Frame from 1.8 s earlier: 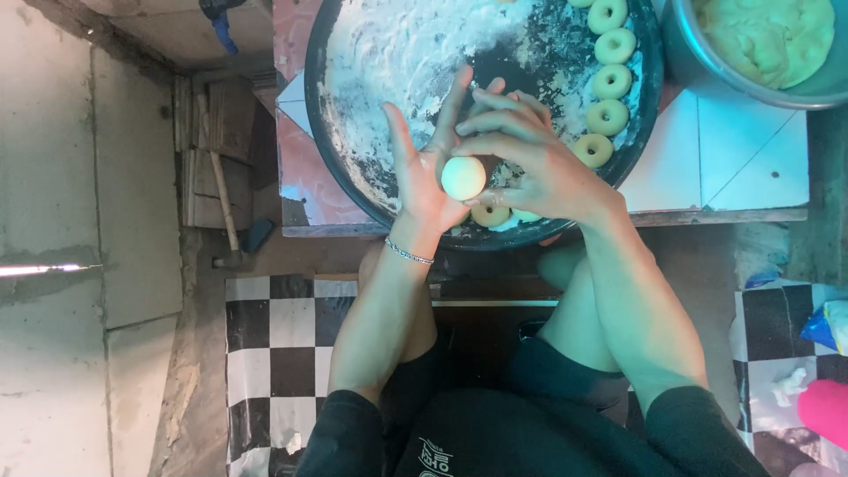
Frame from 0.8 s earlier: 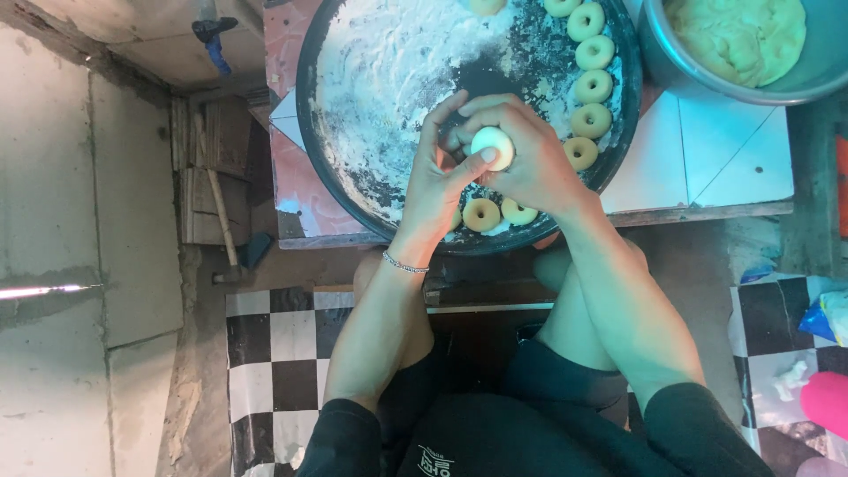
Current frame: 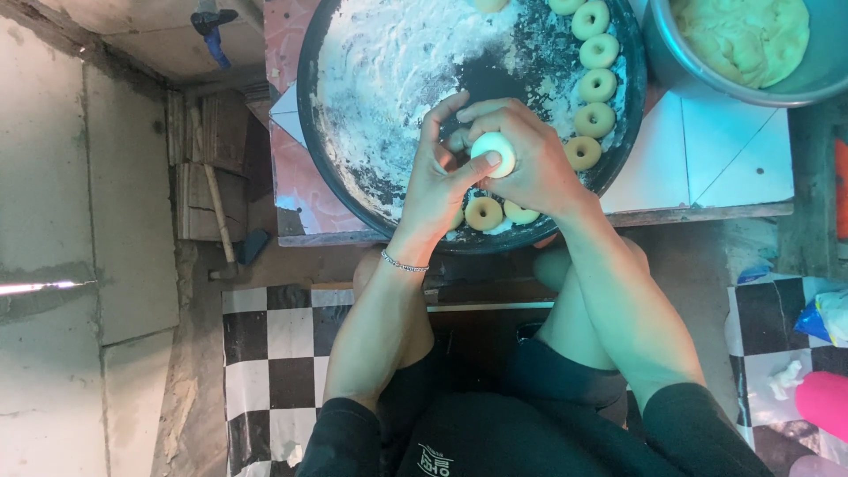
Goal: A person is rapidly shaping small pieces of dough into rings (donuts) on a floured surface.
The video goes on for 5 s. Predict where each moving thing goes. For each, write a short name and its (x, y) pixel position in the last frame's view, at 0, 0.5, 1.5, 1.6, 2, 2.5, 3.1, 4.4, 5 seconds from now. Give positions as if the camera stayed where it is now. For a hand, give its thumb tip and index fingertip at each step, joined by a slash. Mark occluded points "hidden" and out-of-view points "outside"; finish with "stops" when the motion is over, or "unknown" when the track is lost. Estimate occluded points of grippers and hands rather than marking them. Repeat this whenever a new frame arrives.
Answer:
small pale dough piece: (493, 155) (484, 162) (486, 158) (485, 157) (483, 158) (480, 156) (469, 155) (473, 144) (479, 145)
left hand: (501, 158)/(463, 93) (490, 160)/(462, 106) (483, 159)/(444, 81) (484, 156)/(445, 82) (484, 158)/(438, 81) (474, 160)/(433, 98) (474, 159)/(438, 92) (454, 125)/(453, 101) (481, 149)/(461, 104)
right hand: (469, 159)/(471, 139) (459, 172)/(461, 144) (468, 178)/(466, 136) (467, 178)/(466, 137) (471, 183)/(463, 135) (461, 170)/(464, 137) (456, 178)/(449, 129) (480, 137)/(481, 114) (482, 147)/(479, 113)

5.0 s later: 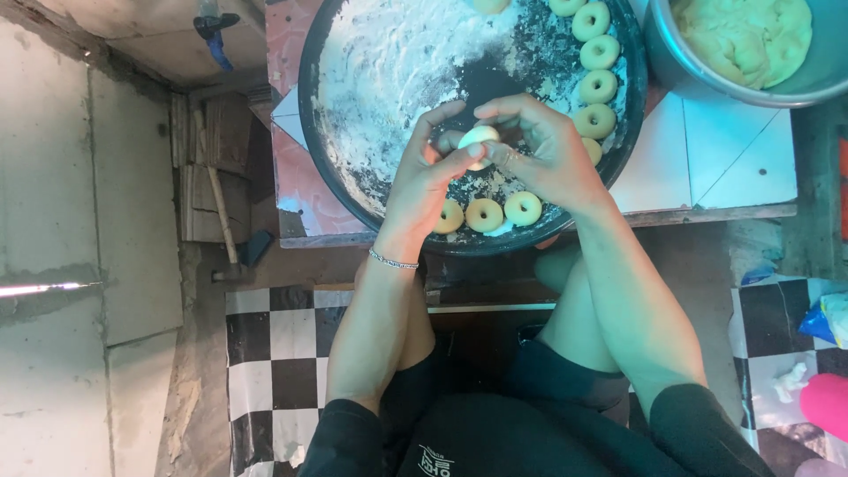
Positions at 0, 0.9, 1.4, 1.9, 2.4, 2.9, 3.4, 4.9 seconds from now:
small pale dough piece: (478, 146) (479, 155) (468, 151) (470, 152) (457, 158) (462, 153) (467, 144) (498, 110)
left hand: (481, 149)/(460, 105) (461, 134)/(462, 96) (447, 128)/(449, 94) (452, 130)/(449, 95) (451, 130)/(454, 103) (455, 132)/(460, 104) (444, 129)/(445, 92) (475, 104)/(467, 75)
right hand: (481, 147)/(478, 114) (481, 154)/(477, 118) (475, 146)/(466, 114) (473, 154)/(471, 106) (465, 160)/(444, 153) (469, 167)/(448, 148) (478, 147)/(466, 115) (509, 105)/(505, 75)

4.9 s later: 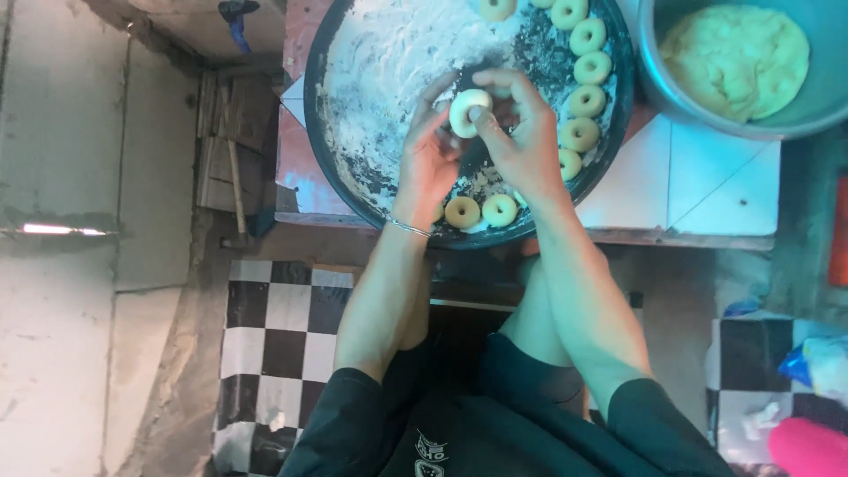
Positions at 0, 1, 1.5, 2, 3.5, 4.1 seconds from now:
small pale dough piece: (470, 113) (454, 82) (447, 83) (458, 91) (461, 86) (458, 82)
left hand: (452, 105)/(451, 78) (437, 70)/(442, 45) (429, 60)/(434, 45) (441, 69)/(450, 57) (443, 76)/(452, 62) (457, 92)/(449, 50)
right hand: (475, 108)/(474, 80) (460, 83)/(465, 69) (450, 77)/(456, 54) (460, 83)/(465, 56) stops

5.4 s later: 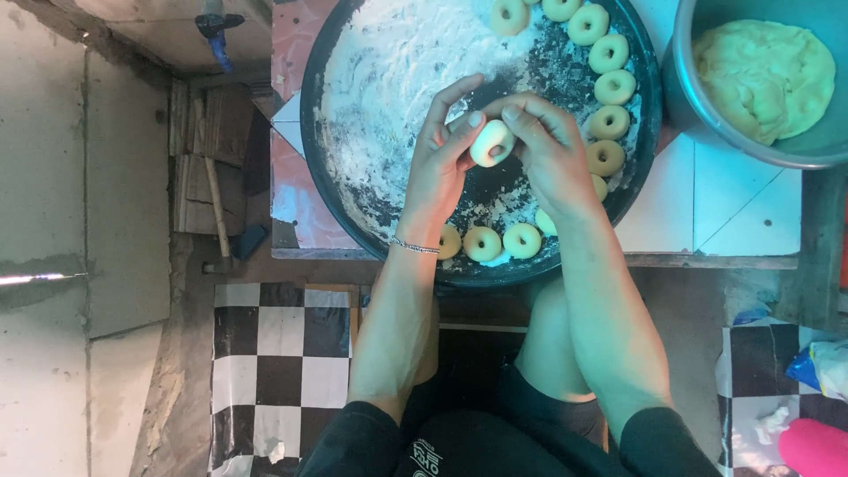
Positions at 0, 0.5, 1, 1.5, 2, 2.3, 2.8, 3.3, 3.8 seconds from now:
small pale dough piece: (492, 143) (481, 142) (477, 143) (494, 120) (485, 117) (488, 113) (481, 123) (478, 120) (473, 120)
left hand: (481, 119)/(479, 82) (466, 115)/(480, 88) (471, 113)/(478, 90) (487, 125)/(470, 80) (458, 112)/(463, 79) (470, 123)/(464, 79) (452, 126)/(463, 87) (455, 105)/(459, 82) (472, 118)/(451, 79)
right hand: (507, 107)/(485, 118) (486, 139)/(488, 106) (490, 125)/(482, 103) (499, 113)/(499, 91) (488, 119)/(487, 98) (494, 115)/(483, 94) (486, 122)/(489, 94) (483, 121)/(484, 95) (471, 130)/(477, 102)

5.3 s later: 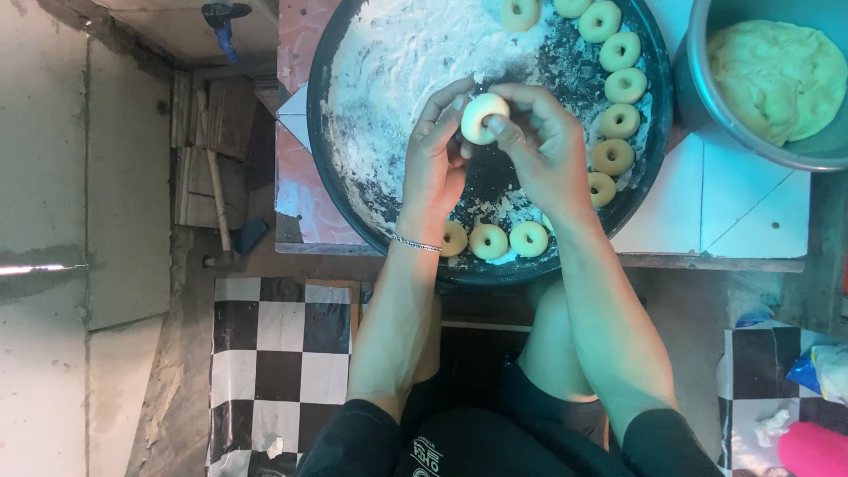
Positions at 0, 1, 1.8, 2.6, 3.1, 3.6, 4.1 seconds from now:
small pale dough piece: (485, 118) (488, 113) (491, 115) (494, 126) (492, 134) (487, 121) (491, 137)
left hand: (462, 103)/(469, 86) (488, 122)/(466, 72) (486, 126)/(471, 73) (468, 104)/(481, 91) (473, 108)/(486, 92) (473, 113)/(472, 82) (475, 108)/(488, 89)
right hand: (492, 118)/(492, 93) (490, 121)/(499, 88) (496, 118)/(496, 97) (501, 119)/(503, 95) (499, 129)/(501, 96) (499, 124)/(499, 95) (497, 128)/(493, 116)

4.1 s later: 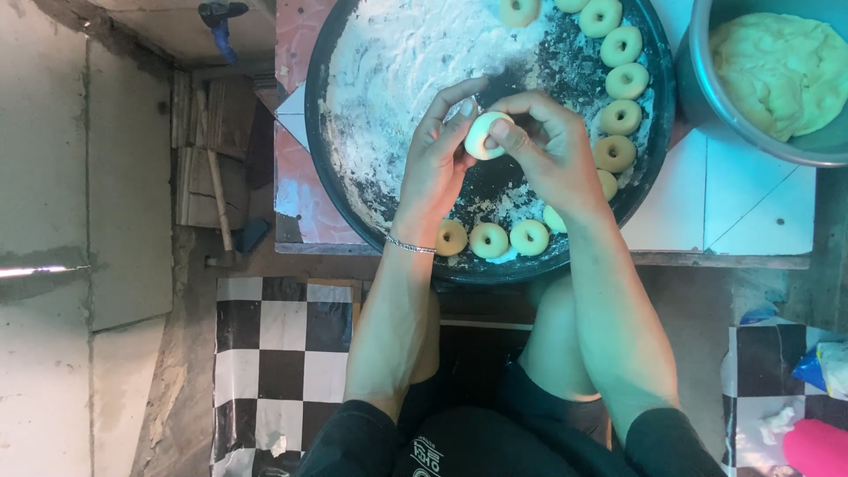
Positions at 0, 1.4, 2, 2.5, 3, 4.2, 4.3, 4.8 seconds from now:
small pale dough piece: (489, 135) (477, 121) (480, 129) (488, 137) (482, 118) (476, 130) (478, 124) (473, 137)
left hand: (473, 106)/(486, 86) (449, 101)/(467, 74) (463, 112)/(467, 73) (471, 110)/(478, 75) (460, 107)/(467, 76) (453, 112)/(467, 74) (452, 110)/(458, 69) (448, 108)/(467, 71)
right hand: (494, 126)/(491, 113) (489, 131)/(479, 102) (492, 126)/(481, 100) (511, 112)/(481, 111) (493, 128)/(488, 92) (485, 139)/(474, 108) (484, 135)/(475, 106) (484, 142)/(475, 115)

